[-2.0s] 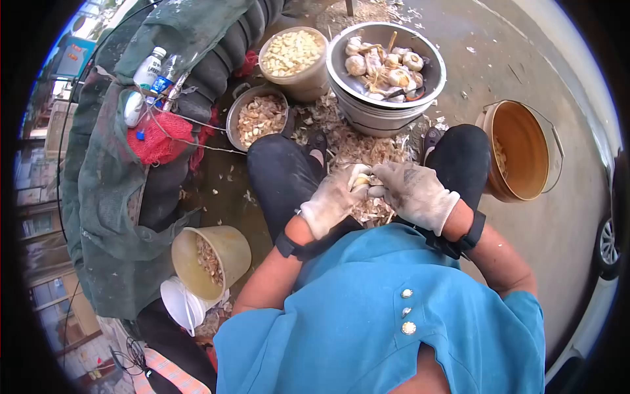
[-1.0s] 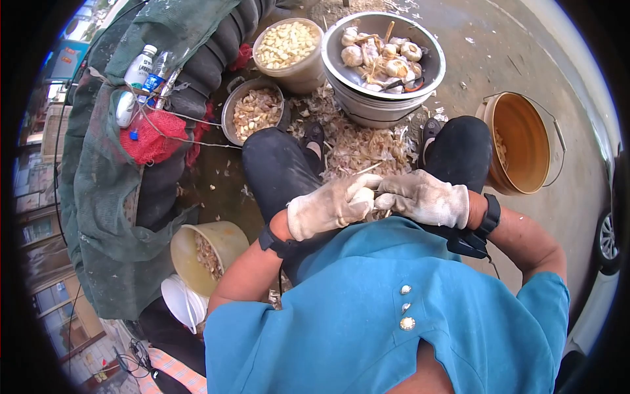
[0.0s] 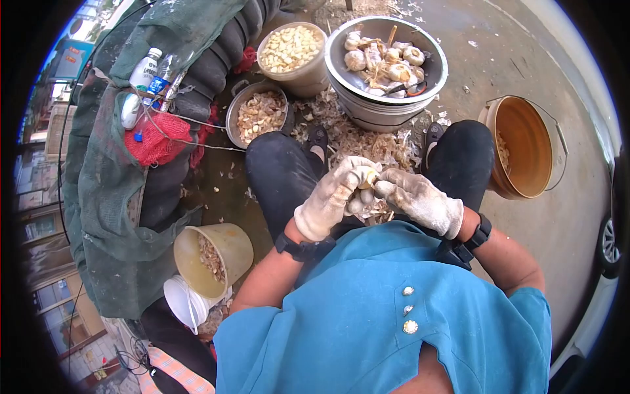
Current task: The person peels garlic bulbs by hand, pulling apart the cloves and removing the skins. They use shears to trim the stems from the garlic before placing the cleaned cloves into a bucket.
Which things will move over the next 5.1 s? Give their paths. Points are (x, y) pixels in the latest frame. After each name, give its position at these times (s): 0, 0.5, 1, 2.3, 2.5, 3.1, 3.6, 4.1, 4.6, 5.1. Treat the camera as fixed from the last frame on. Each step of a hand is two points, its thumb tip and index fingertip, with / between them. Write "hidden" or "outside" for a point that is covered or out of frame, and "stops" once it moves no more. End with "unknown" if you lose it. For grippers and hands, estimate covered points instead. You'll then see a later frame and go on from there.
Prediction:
small partly peeled garlic head with thin stem: (365, 178) (363, 181) (362, 175) (349, 179) (351, 182) stops
thin black peeling tool: hidden hidden hidden (382, 172) (376, 177) (375, 184) (381, 177) hidden hidden hidden
left hand: (355, 175)/(374, 175) (364, 183)/(369, 172) (349, 168)/(370, 167) (335, 163)/(351, 170) (349, 170)/(356, 176) (352, 177)/(358, 185) (358, 182)/(359, 170) (348, 176)/(361, 169) (353, 176)/(365, 171) (343, 168)/(365, 173)
right hand: (383, 193)/(370, 183) (380, 198)/(376, 193) (381, 190)/(375, 181) (387, 183)/(381, 170) (379, 190)/(378, 180) (375, 193)/(372, 187) (382, 190)/(378, 183) (380, 191)/(378, 187) (380, 193)/(367, 183) (377, 193)/(365, 185)

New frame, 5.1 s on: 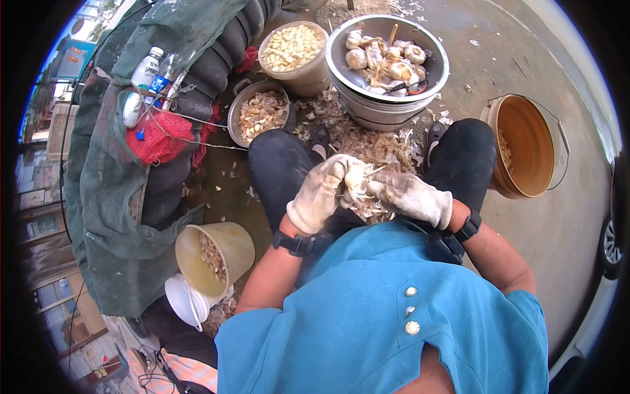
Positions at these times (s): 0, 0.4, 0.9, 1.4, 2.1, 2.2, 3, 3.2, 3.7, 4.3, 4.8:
small partly peeled garlic head with thin stem: (356, 179) (354, 182) (359, 178) (357, 186) (365, 177) (366, 178) (376, 168) (378, 160) hidden hidden hidden
peeled garlic cloves: hidden hidden hidden hidden hidden hidden (526, 133) (520, 152) hidden hidden hidden
whole garlic bulb with long stem: (377, 90) (377, 90) (377, 90) (377, 90) (377, 90) (377, 90) (377, 90) (377, 90) (377, 90) (366, 75) (371, 86)
thin black peeling tool: hidden hidden hidden hidden (383, 159) (381, 160) (545, 126) (546, 144) (447, 57) (421, 28) (429, 22)
left hand: (343, 165)/(365, 171) (344, 172)/(361, 162) (360, 185)/(367, 164) (349, 177)/(364, 165) (373, 204)/(376, 168) (384, 194)/(381, 160) (374, 179)/(379, 175) (373, 168)/(379, 165) (360, 107)/(359, 111) (371, 82)/(371, 82) (381, 96)/(374, 95)
right hand: (377, 191)/(366, 183) (375, 197)/(365, 186) (381, 186)/(374, 178) (376, 208)/(364, 192) (365, 171)/(371, 161) (365, 171)/(368, 168) (534, 124)/(523, 133) (534, 139)/(533, 148) (433, 78)/(441, 83) (412, 46)/(417, 51) (420, 38)/(424, 43)

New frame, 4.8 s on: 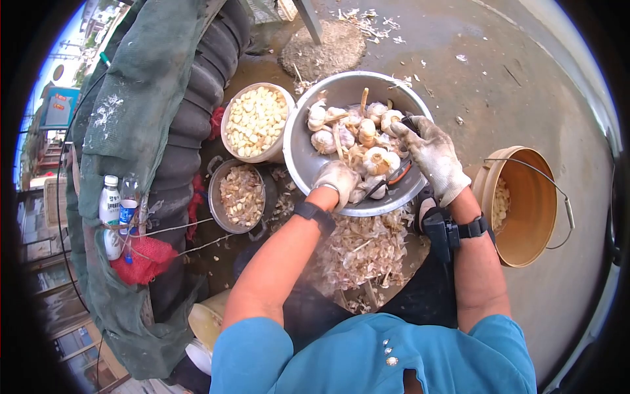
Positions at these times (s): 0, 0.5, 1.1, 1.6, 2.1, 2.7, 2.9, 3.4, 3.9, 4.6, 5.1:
whole garlic bulb with long stem: (345, 177) (322, 180) (295, 184) (289, 179) (285, 187) (270, 200) (272, 200) (294, 203) (291, 201) (289, 195) (276, 184)
orange-handled shears: (388, 180) (388, 180) (386, 182) (383, 186) (376, 174) (328, 196) (328, 197) (332, 199) (334, 200) (335, 200) (338, 211)
thin black peeling tool: (409, 124) (396, 136) (356, 159) stops
left hand: (356, 190)/(349, 186) (308, 166)/(321, 156) (278, 164)/(297, 151) (271, 161)/(295, 152) (259, 161)/(284, 149) (248, 165)/(279, 160) (253, 163)/(282, 161) (287, 172)/(303, 173) (270, 163)/(300, 165) (286, 171)/(299, 170) (257, 158)/(283, 155)
right hand: (398, 127)/(404, 123) (389, 137)/(398, 130) (388, 189)/(391, 174) (378, 194)/(380, 185) (371, 171)/(361, 162) (308, 193)/(310, 195) (310, 197)/(311, 194) (314, 200)/(314, 198) (305, 203)/(313, 203) (309, 215)/(308, 204) (320, 219)/(318, 214)

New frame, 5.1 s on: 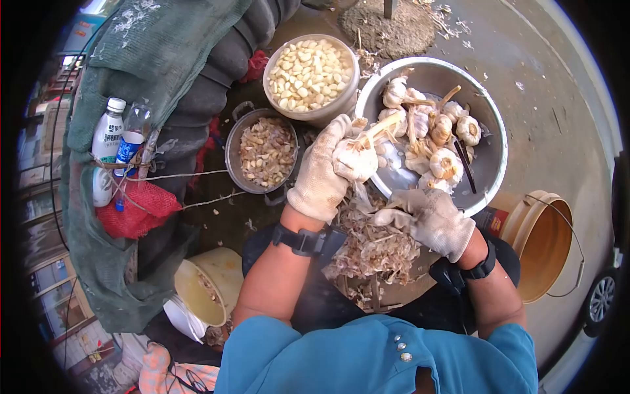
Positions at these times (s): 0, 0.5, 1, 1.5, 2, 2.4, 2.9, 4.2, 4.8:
whole garlic bulb with long stem: (354, 160) (366, 176) (372, 191) (382, 190) (383, 193) (381, 194) (381, 185) (373, 171) (383, 183)
orange-handled shears: (402, 207) (413, 178) (414, 193) (415, 209) (422, 220) (419, 221) hidden (426, 212) (416, 219)
left hand: (335, 118)/(365, 125) (352, 130)/(373, 134) (373, 142)/(393, 156) (382, 144)/(400, 162) (395, 194)/(397, 172) (389, 190)/(391, 170) (382, 168)/(387, 159) (359, 129)/(386, 135) (371, 136)/(395, 143)
right hand: (392, 215)/(387, 207) (408, 184)/(405, 172) (407, 201)/(398, 177) (398, 190)/(394, 178) (399, 189)/(391, 182) (401, 195)/(392, 196) (394, 201)/(385, 186) (398, 175)/(393, 157) (408, 167)/(412, 176)

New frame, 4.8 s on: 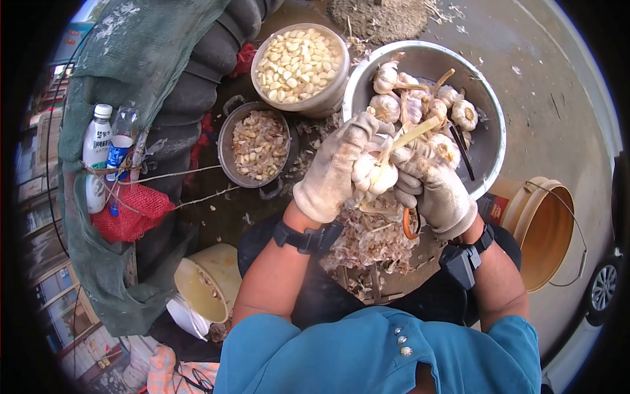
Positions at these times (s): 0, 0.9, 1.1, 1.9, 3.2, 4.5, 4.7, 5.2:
whole garlic bulb with long stem: (374, 172) (380, 142) (376, 141) (384, 155) (365, 148) (373, 165) (371, 166) (362, 156)
orange-handled shears: (409, 210) (426, 182) (428, 184) (416, 157) (402, 160) (409, 201) (407, 199) (395, 192)
left hand: (358, 124)/(385, 130) (384, 162)/(382, 113) (376, 161)/(380, 116) (392, 183)/(389, 129) (349, 123)/(364, 130) (367, 132)/(384, 136) (367, 136)/(381, 139) (347, 125)/(367, 131)
right hand: (400, 155)/(405, 165) (437, 117)/(435, 116) (432, 120)/(422, 120) (403, 162)/(401, 149) (396, 151)/(389, 149) (396, 164)/(378, 156) (390, 173)/(378, 156) (366, 200)/(382, 191)

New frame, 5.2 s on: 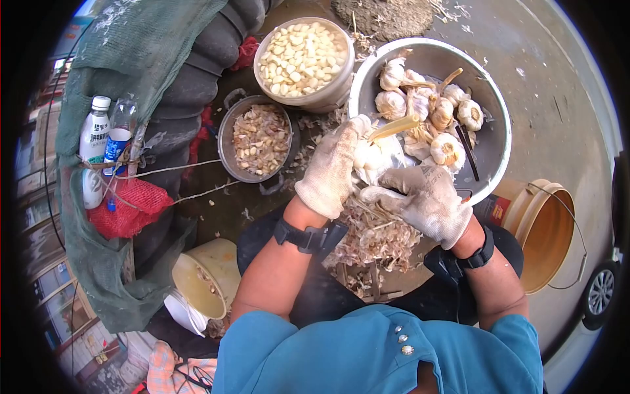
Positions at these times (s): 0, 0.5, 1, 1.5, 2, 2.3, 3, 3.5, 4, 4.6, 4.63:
whole garlic bulb with long stem: (368, 154) (367, 146) (375, 148) (382, 152) (378, 150) (375, 148) (379, 144) (380, 145) (379, 145) stops
orange-handled shears: (402, 191) (410, 196) (406, 189) (421, 210) (403, 180) (397, 194) (398, 187) (396, 186) (413, 199) stops
left hand: (354, 121)/(374, 127) (343, 115)/(369, 120) (369, 125)/(370, 120) (372, 125)/(372, 126) (360, 129)/(378, 132) (359, 131)/(373, 130) (361, 120)/(375, 120) (371, 125)/(370, 122) (354, 119)/(375, 120) (368, 122)/(384, 130) (368, 122)/(384, 130)
right hand: (373, 199)/(388, 189) (396, 170)/(392, 161) (394, 162)/(392, 154) (396, 161)/(386, 174) (382, 174)/(378, 167) (374, 207)/(391, 200) (403, 169)/(391, 156) (397, 166)/(395, 157) (406, 158)/(389, 159) (401, 156)/(384, 154) (402, 156)/(384, 156)

